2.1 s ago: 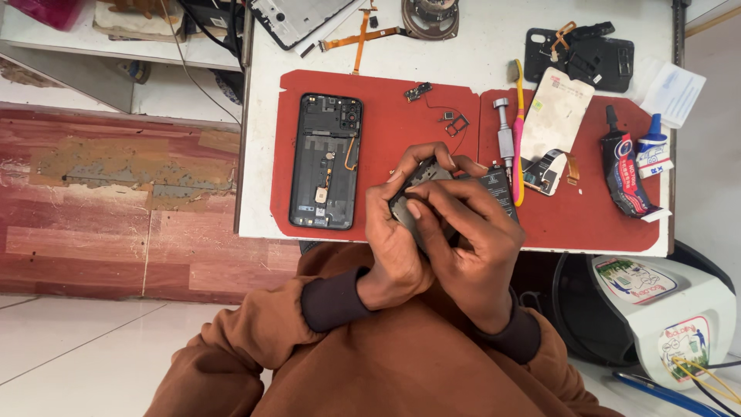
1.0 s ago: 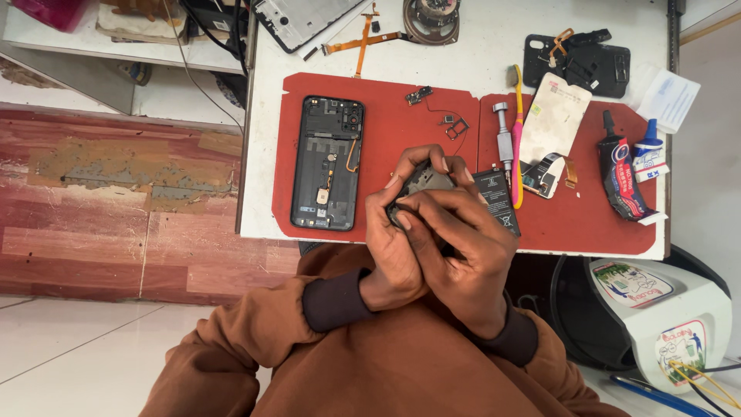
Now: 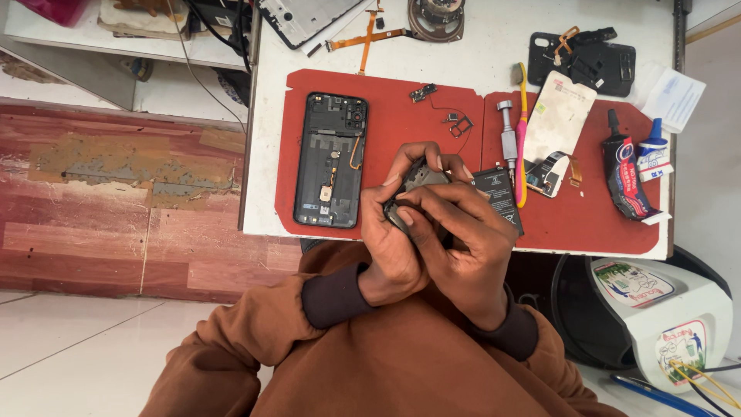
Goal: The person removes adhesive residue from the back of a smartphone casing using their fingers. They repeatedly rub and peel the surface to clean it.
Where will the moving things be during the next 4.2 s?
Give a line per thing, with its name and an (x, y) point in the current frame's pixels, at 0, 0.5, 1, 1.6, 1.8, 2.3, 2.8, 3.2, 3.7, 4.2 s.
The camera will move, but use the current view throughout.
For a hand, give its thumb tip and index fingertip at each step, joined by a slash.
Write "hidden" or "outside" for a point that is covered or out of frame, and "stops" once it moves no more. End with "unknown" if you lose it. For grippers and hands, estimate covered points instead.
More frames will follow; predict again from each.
grey and black smartphone frame: (432, 222) (427, 224) (430, 225) (432, 226) (432, 226) (431, 225) (434, 228) (435, 230) (436, 232) (441, 243)
left hand: (388, 178)/(434, 171) (384, 185)/(428, 179) (385, 186)/(432, 179) (390, 186)/(436, 181) (390, 184)/(437, 178) (391, 182)/(439, 177) (389, 186)/(435, 179) (395, 180)/(439, 179) (398, 178)/(442, 178) (406, 166)/(473, 169)
right hand: (403, 211)/(411, 195) (394, 224)/(396, 210) (401, 219)/(410, 201) (404, 226)/(406, 210) (402, 223)/(412, 204) (407, 217)/(416, 200) (403, 219)/(398, 208) (412, 215)/(408, 203) (408, 218)/(407, 204) (416, 208)/(425, 188)

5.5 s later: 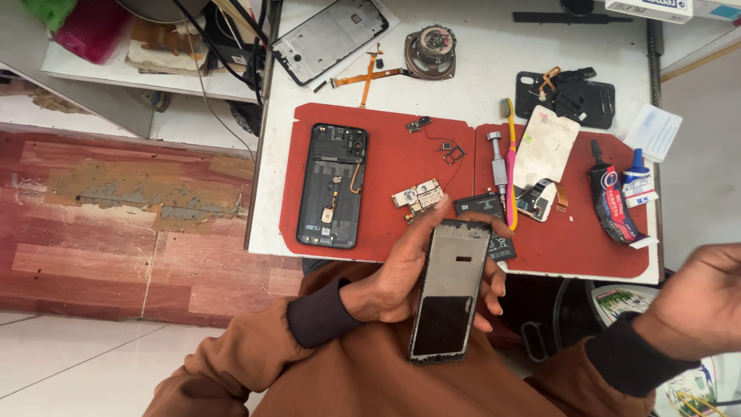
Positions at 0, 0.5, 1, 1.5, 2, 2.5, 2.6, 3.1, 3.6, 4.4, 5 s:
grey and black smartphone frame: (449, 291) (429, 272) (422, 258) (421, 254) (427, 247) (434, 249) (436, 249) (416, 237) (422, 242) stops
left hand: (436, 193)/(504, 240) (394, 174)/(470, 201) (374, 170)/(449, 179) (369, 170)/(444, 164) (376, 179)/(428, 170) (379, 176)/(443, 169) (381, 177)/(444, 170) (354, 178)/(429, 154) (365, 179)/(432, 170) (371, 190)/(417, 182) (406, 214)/(382, 180)

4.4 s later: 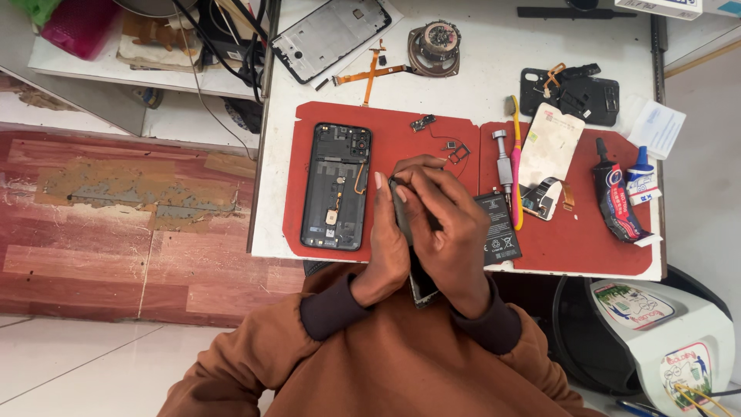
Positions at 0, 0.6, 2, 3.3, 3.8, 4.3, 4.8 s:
left hand: (375, 184)/(421, 175) (409, 208)/(384, 173) (406, 208)/(385, 172) (403, 204)/(390, 172) (404, 204)/(393, 174) (400, 203)/(388, 171) (400, 192)/(428, 175)
right hand: (403, 188)/(407, 172) (406, 189)/(407, 176) (408, 187)/(406, 174) (412, 185)/(415, 172) (415, 183)/(418, 168) (422, 190)/(410, 176) (474, 189)/(467, 169)

